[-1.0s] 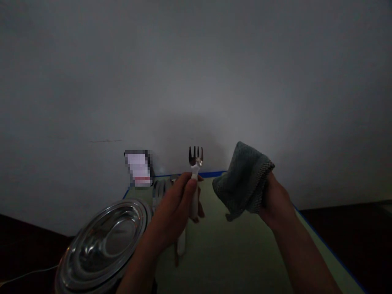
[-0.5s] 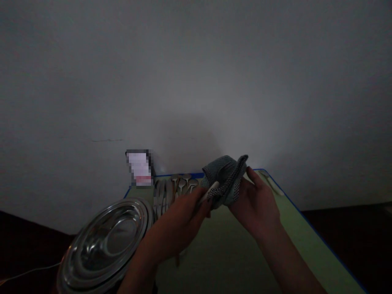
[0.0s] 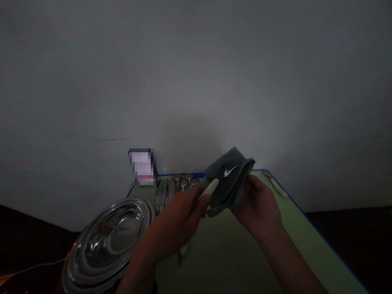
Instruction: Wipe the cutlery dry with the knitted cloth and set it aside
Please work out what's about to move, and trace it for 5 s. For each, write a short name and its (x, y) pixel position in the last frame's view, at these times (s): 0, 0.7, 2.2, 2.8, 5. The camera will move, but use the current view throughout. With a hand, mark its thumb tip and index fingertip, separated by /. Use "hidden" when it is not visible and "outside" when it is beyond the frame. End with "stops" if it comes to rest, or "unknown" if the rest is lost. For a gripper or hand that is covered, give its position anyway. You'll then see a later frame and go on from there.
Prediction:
white-handled fork: (216, 182) (214, 195) (214, 204) (210, 211) (197, 199)
grey-green knitted cloth: (230, 180) (221, 184) (232, 205) (234, 210) (228, 202)
left hand: (210, 198)/(211, 204) (216, 205)/(215, 208) (208, 214)/(204, 220) (203, 219)/(196, 228) (189, 210)/(190, 214)
right hand: (240, 173)/(239, 169) (226, 176)/(220, 173) (225, 197)/(220, 197) (233, 213)/(228, 215) (240, 182)/(228, 191)

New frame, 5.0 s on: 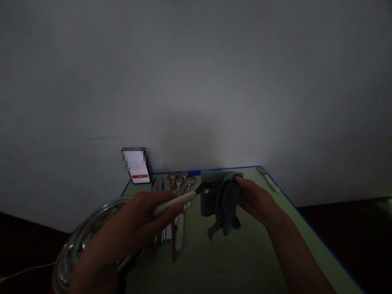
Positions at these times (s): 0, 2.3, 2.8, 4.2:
white-handled fork: (190, 196) hidden (226, 181) (264, 175)
grey-green knitted cloth: (222, 198) (233, 187) (226, 225) (214, 197)
right hand: (233, 178)/(221, 188) (233, 166)/(228, 176) (223, 184)/(212, 179) (269, 185)/(262, 178)

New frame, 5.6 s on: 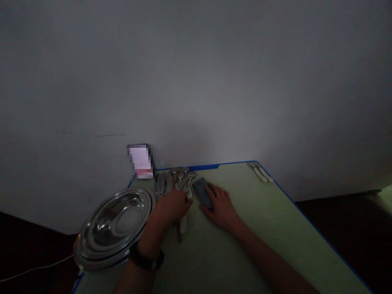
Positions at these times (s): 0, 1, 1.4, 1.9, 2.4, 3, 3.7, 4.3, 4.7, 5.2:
white-handled fork: (184, 214) (192, 195) (183, 187) (160, 160) (161, 160) (159, 158) (142, 160) (142, 158) (143, 158) (147, 156)
grey-green knitted cloth: (204, 193) (212, 187) (215, 185) (201, 182) (204, 181) (194, 183) (189, 180) (185, 177) (187, 177) (190, 179)
left hand: (190, 203)/(186, 207) (193, 199)/(192, 199) (184, 189)/(182, 189) (174, 162)/(171, 175) (180, 175)/(174, 176) (177, 173)/(172, 172) (168, 169)/(153, 174) (172, 169)/(155, 175) (176, 170)/(157, 174) (168, 170)/(160, 166)

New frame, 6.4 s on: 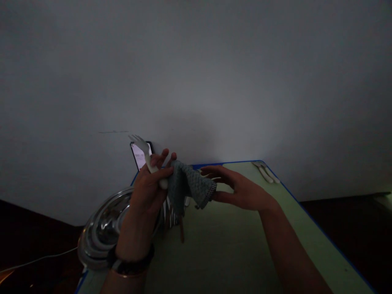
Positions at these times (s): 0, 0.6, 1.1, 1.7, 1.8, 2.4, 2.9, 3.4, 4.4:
white-handled fork: (149, 158) (153, 159) (151, 159) (158, 156) (160, 157) (147, 158) (167, 159) (151, 156) (166, 158)
grey-green knitted cloth: (190, 185) (192, 182) (194, 182) (195, 190) (199, 196) (199, 184) (202, 178) (194, 180) (202, 179)
left hand: (174, 170)/(159, 164) (175, 167)/(160, 165) (178, 169)/(163, 164) (185, 172)/(170, 169) (185, 172)/(172, 170) (178, 170)/(158, 170) (191, 174)/(181, 171) (178, 167)/(165, 166) (188, 178)/(178, 170)
right hand: (213, 197)/(202, 171) (219, 172)/(222, 173) (215, 163)/(208, 168) (211, 170)/(207, 165) (210, 171)/(208, 166) (221, 161)/(217, 165) (208, 167)/(208, 163) (227, 165)/(230, 155) (220, 179)/(219, 152)

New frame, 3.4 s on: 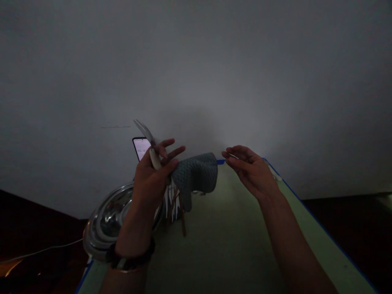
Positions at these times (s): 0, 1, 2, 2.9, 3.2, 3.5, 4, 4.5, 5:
white-handled fork: (153, 150) (168, 152) (198, 180) (209, 183) (201, 167) (199, 154) (217, 187) (215, 183) (217, 173)
grey-green knitted cloth: (195, 175) (204, 174) (212, 162) (226, 175) (234, 160) (222, 165) (220, 166) (217, 166) (211, 167)
left hand: (180, 162)/(167, 161) (190, 173)/(180, 165) (206, 185)/(209, 182) (207, 195)/(208, 190) (197, 188)/(204, 173) (199, 177)/(199, 157) (209, 211)/(219, 180) (204, 200)/(206, 194) (202, 198)/(213, 181)
right hand: (229, 160)/(233, 151) (222, 174)/(221, 147) (213, 165)/(217, 149) (219, 170)/(218, 169) (247, 146)/(238, 145) (241, 154)/(237, 146) (227, 154)/(219, 154) (229, 154)/(217, 155) (228, 154)/(211, 155)

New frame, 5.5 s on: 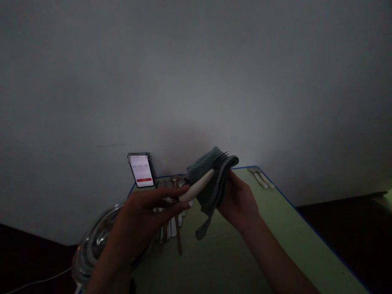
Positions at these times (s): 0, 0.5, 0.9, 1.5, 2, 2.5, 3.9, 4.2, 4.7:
white-handled fork: (208, 176) (203, 164) (200, 172) (206, 210) (201, 213) (207, 212) hidden (201, 218) (218, 218)
grey-green knitted cloth: (212, 180) (207, 185) (211, 194) (230, 222) (223, 225) (230, 226) (222, 233) (228, 231) (244, 229)
left hand: (184, 202)/(186, 188) (184, 193)/(185, 182) (186, 192)/(188, 197) (189, 202)/(189, 211) (192, 212)/(193, 220) (201, 214)/(197, 221) (202, 228)/(207, 237) (196, 223)/(200, 231) (196, 223)/(196, 221)
right hand: (224, 166)/(215, 166) (220, 169)/(209, 168) (207, 180)/(203, 187) (219, 226)/(221, 226) (212, 224)/(215, 227) (223, 229)/(227, 227) (210, 234)/(213, 235) (213, 231)/(214, 231) (229, 222)/(233, 226)

